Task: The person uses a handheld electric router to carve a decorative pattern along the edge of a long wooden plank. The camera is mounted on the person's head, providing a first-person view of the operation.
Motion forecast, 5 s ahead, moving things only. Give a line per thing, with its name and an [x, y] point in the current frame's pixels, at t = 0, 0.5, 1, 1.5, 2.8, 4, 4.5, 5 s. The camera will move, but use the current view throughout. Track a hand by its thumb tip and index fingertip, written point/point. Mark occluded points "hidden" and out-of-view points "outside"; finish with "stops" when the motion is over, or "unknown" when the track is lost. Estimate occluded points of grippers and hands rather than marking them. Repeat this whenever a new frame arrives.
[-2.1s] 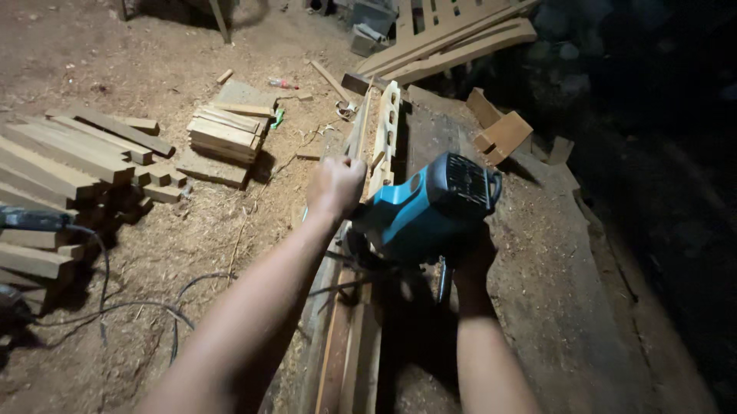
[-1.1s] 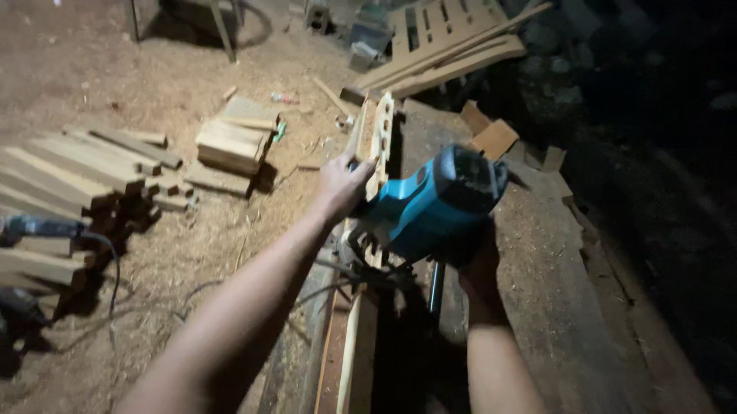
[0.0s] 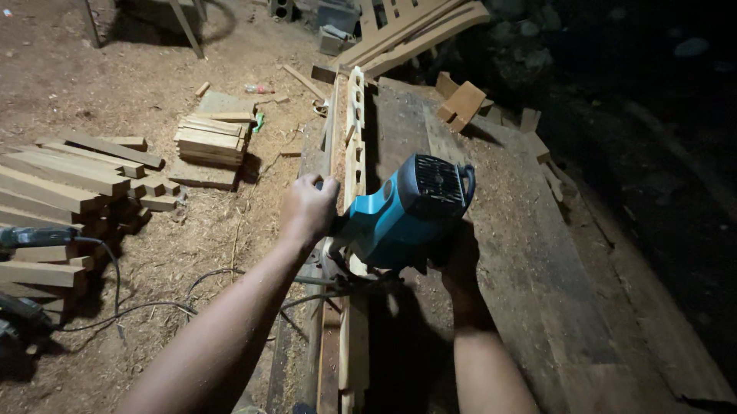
blue and black electric router: [405, 215] [405, 218] [402, 224] [401, 239] [392, 231] [389, 225] [396, 221] [393, 220]
left hand: [332, 178]/[325, 192] [326, 181]/[324, 196] [328, 192]/[332, 205] [339, 195]/[344, 200] [329, 192]/[333, 201] [324, 195]/[328, 204] [321, 193]/[327, 200] [326, 186]/[332, 195]
right hand: [457, 226]/[447, 224] [457, 229]/[448, 226] [464, 235]/[454, 228] [455, 221]/[450, 223] [438, 215]/[438, 221] [438, 209]/[435, 215] [443, 210]/[442, 215] [447, 203]/[440, 211]

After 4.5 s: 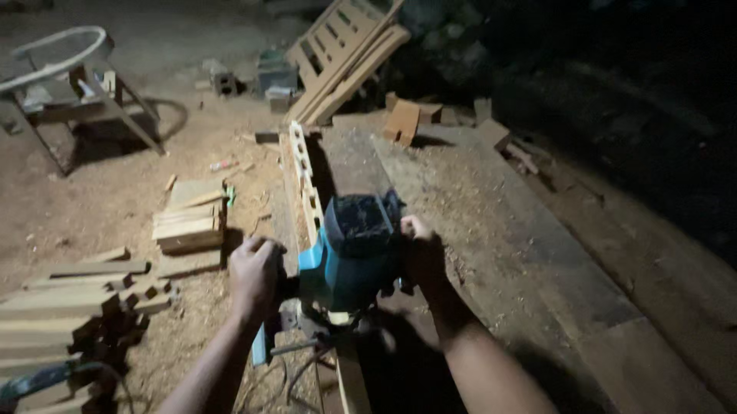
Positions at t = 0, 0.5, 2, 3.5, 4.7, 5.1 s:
blue and black electric router: [355, 256] [350, 256] [365, 247] [376, 247] [377, 245] [372, 253]
left hand: [273, 253]/[282, 257] [274, 246]/[284, 251] [279, 239]/[275, 251] [278, 238]/[281, 243] [281, 237]/[282, 240] [279, 243]/[282, 249]
right hand: [396, 231]/[398, 235] [397, 223]/[393, 233] [408, 242]/[408, 237] [430, 225]/[424, 233] [428, 236]/[418, 230] [416, 255]/[413, 243]

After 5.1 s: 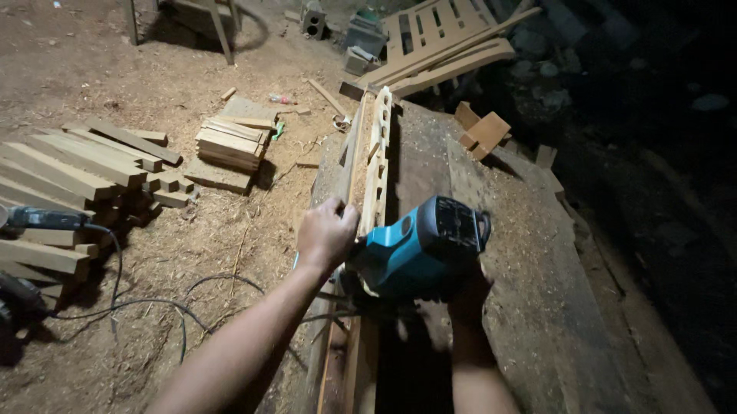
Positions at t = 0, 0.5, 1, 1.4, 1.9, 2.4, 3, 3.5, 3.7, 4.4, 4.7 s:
blue and black electric router: [419, 251] [435, 239] [420, 245] [427, 226] [410, 237] [410, 238] [415, 227] [421, 234] [411, 246] [416, 241] [416, 249]
left hand: [351, 205]/[347, 211] [357, 194]/[351, 200] [355, 202]/[349, 210] [351, 190]/[345, 195] [345, 194]/[342, 209] [345, 200]/[339, 213] [347, 191]/[342, 202] [351, 199]/[351, 189] [344, 203]/[339, 212] stops
right hand: [452, 269]/[453, 257] [485, 242]/[471, 259] [468, 256]/[462, 254] [484, 242]/[469, 253] [466, 245]/[451, 252] [461, 252]/[451, 261] [451, 249]/[450, 257] [463, 251]/[453, 260] [457, 247]/[450, 257] [444, 261]/[452, 263] [463, 262]/[455, 256]

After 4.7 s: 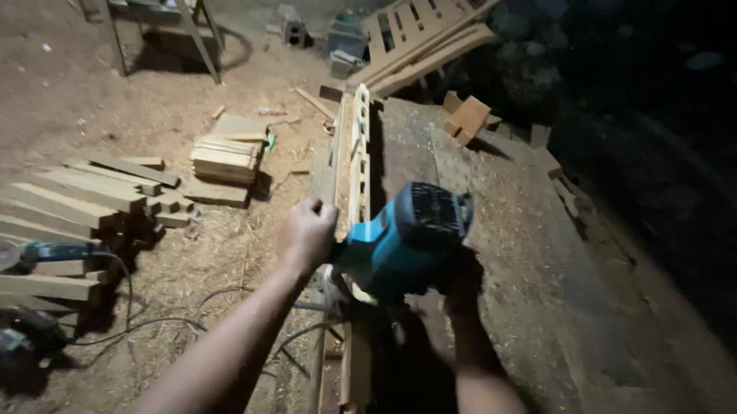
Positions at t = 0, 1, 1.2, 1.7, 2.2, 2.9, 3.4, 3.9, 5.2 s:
blue and black electric router: [405, 241] [410, 232] [408, 233] [409, 237] [416, 234] [411, 238] [425, 238] [431, 234] [426, 231]
left hand: [326, 202]/[324, 211] [332, 198]/[328, 203] [329, 200]/[329, 213] [333, 198]/[329, 207] [336, 196]/[331, 201] [333, 199]/[329, 207] [345, 197]/[338, 201] stops
right hand: [457, 249]/[448, 245] [466, 239]/[453, 240] [469, 238]/[450, 245] [458, 246]/[450, 246] [475, 239]/[459, 248] [469, 245]/[456, 248] [459, 247]/[465, 243] [479, 247]/[481, 242] [478, 248]/[474, 236]

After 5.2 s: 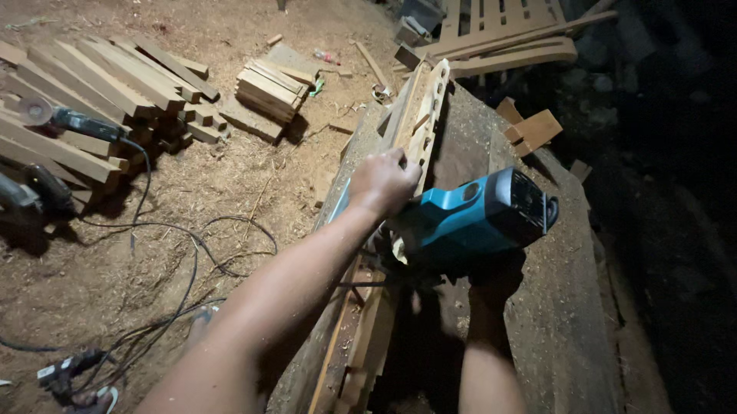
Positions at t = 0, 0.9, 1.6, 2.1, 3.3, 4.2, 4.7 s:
blue and black electric router: [468, 223] [462, 214] [465, 209] [461, 204] [444, 225] [439, 229] [439, 220]
left hand: [412, 166]/[402, 171] [405, 157]/[394, 164] [412, 163]/[402, 162] [408, 151]/[398, 163] [399, 169]/[394, 182] [393, 166]/[392, 183] [393, 169]/[390, 183]
right hand: [507, 255]/[505, 243] [508, 243]/[496, 240] [519, 234]/[499, 237] [508, 231]/[494, 230] [492, 219]/[487, 224] [485, 219]/[485, 225] [482, 219]/[483, 224]

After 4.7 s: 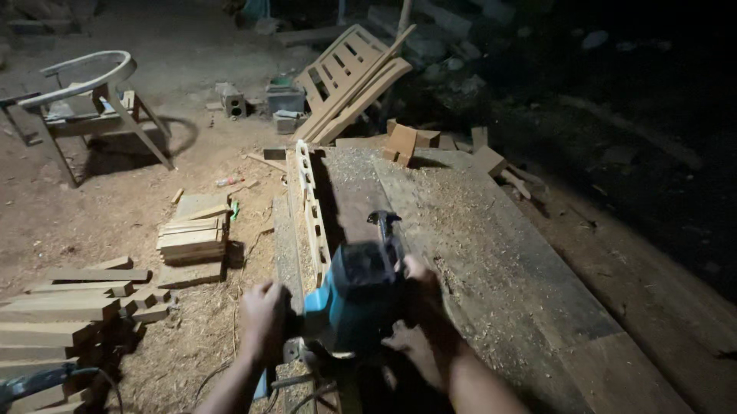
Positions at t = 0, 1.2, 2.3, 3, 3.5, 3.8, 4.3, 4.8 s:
blue and black electric router: [355, 299] [349, 296] [355, 288] [364, 282] [366, 286] [363, 288] [370, 289] [369, 292]
left hand: [281, 285]/[288, 298] [272, 280]/[278, 294] [278, 279]/[287, 292] [279, 269]/[282, 280] [278, 272]/[284, 281] [278, 276]/[285, 285] stops
right hand: [394, 271]/[399, 272] [388, 271]/[394, 264] [396, 268]/[402, 252] [416, 265]/[411, 282] [418, 265]/[411, 282] [417, 267]/[410, 284] [421, 277]/[410, 280] [443, 272]/[415, 277]

